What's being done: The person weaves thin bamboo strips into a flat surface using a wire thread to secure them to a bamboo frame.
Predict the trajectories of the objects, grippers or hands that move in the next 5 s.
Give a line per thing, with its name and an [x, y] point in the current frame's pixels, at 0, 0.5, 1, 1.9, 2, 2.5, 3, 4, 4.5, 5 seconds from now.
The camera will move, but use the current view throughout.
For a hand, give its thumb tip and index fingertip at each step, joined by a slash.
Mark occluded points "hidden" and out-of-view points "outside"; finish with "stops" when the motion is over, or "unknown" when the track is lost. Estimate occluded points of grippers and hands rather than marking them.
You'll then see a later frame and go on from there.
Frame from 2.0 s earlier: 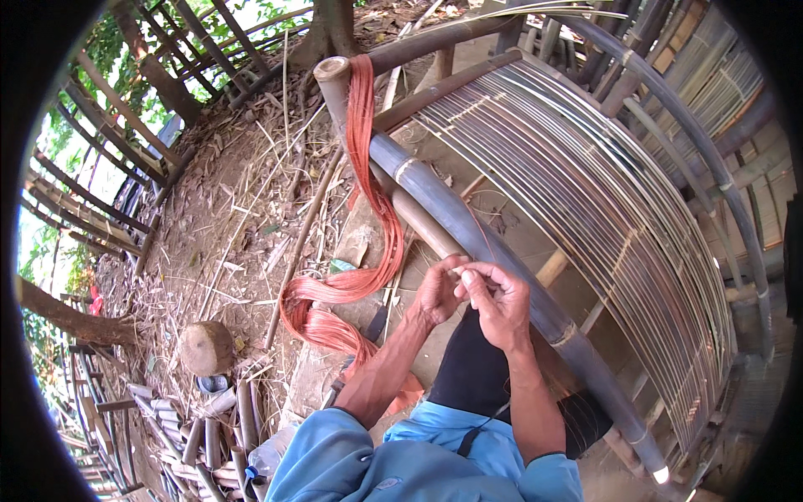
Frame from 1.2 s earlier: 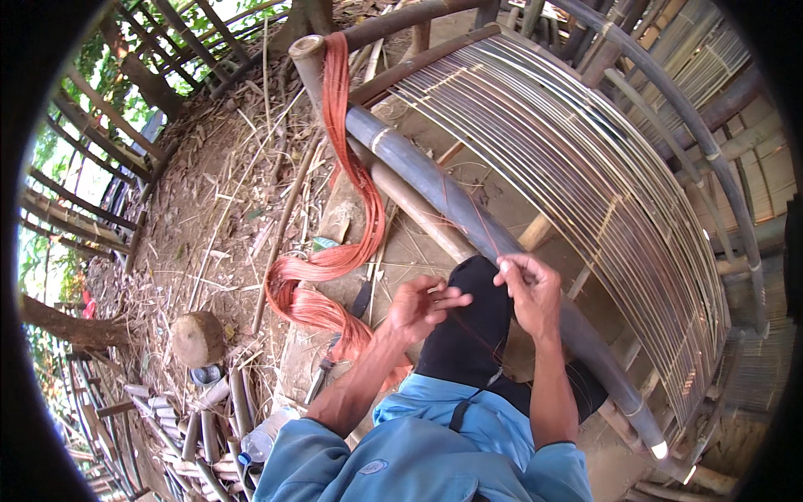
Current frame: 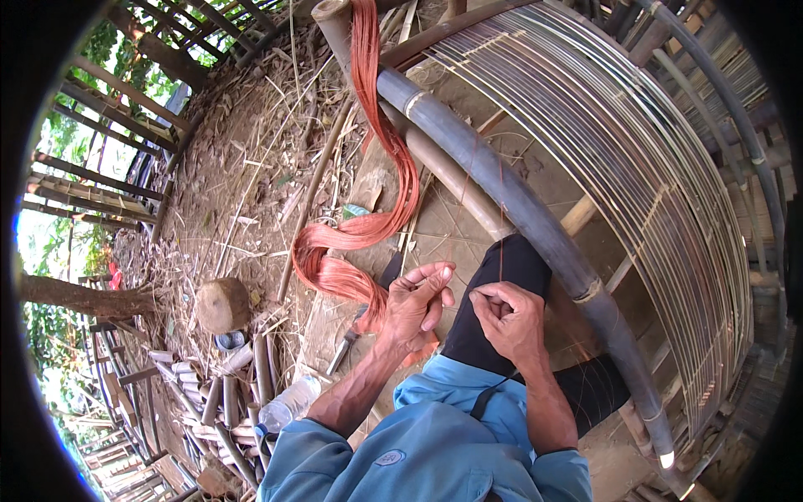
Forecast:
thin orange thread: [469, 289] [470, 298] [474, 300] [477, 298] [479, 300] [478, 302] [465, 287] [457, 281] [461, 261] [470, 262]
left hand: [442, 270]/[452, 267] [453, 271]/[457, 275] [458, 274]/[463, 275] [465, 276]/[472, 272] [467, 277]/[476, 275] [446, 275]/[444, 274] [455, 283]/[452, 273] [443, 277]/[448, 274] [451, 258]/[460, 255] [458, 271]/[465, 268]
right hand: [476, 296]/[482, 295] [473, 306]/[478, 303] [479, 308]/[482, 305] [485, 305]/[489, 302] [484, 305]/[488, 302] [484, 304]/[489, 300] [475, 297]/[483, 280] [454, 296]/[459, 278] [460, 278]/[471, 265] [481, 263]/[491, 252]

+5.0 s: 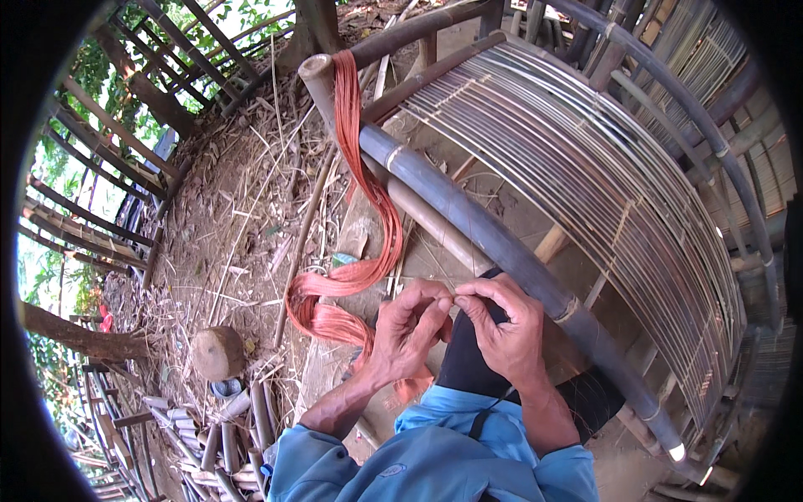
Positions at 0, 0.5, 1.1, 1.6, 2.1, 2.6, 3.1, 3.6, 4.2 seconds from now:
thin orange thread: [453, 296] [459, 304] [451, 304] [447, 303] [444, 314] [447, 310] [447, 291] [452, 292] [457, 297]
left hand: [443, 305]/[449, 302] [449, 307]/[445, 293] [445, 314]/[435, 311] [441, 308]/[436, 299] [441, 316]/[434, 303] [442, 299]/[453, 302] [441, 294]/[446, 287] stops
right hand: [463, 296]/[471, 286] [467, 299]/[459, 301] [462, 302]/[463, 301] [458, 303]/[461, 300] [449, 320]/[449, 302] [447, 333]/[442, 326] [456, 303]/[459, 295] [460, 298]/[464, 282] [460, 294]/[453, 296]

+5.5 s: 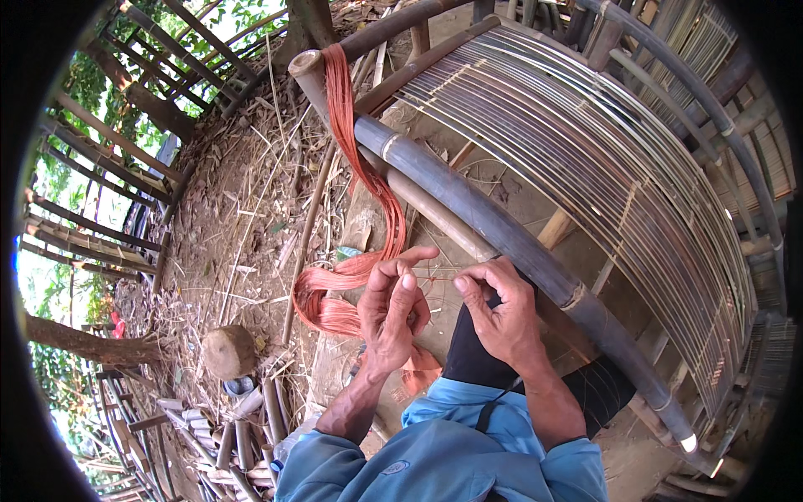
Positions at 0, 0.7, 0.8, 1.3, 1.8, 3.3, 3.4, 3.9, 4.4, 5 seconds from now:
thin orange thread: [438, 277] [456, 289] [467, 283] [471, 268] [488, 226] [472, 105] [451, 124] [446, 178] [455, 189] [453, 203]
left hand: [405, 273]/[412, 271] [432, 273]/[434, 276] [460, 281]/[457, 270] [466, 277]/[466, 278] [424, 244]/[414, 215] unknown
right hand: [459, 280]/[465, 278] [463, 301]/[487, 297] [472, 290]/[487, 284] [477, 257]/[485, 259] [491, 220]/[503, 231] [463, 127]/[495, 165] [450, 132]/[485, 156] [459, 159]/[472, 158] [468, 173]/[490, 182] [459, 200]/[479, 211]

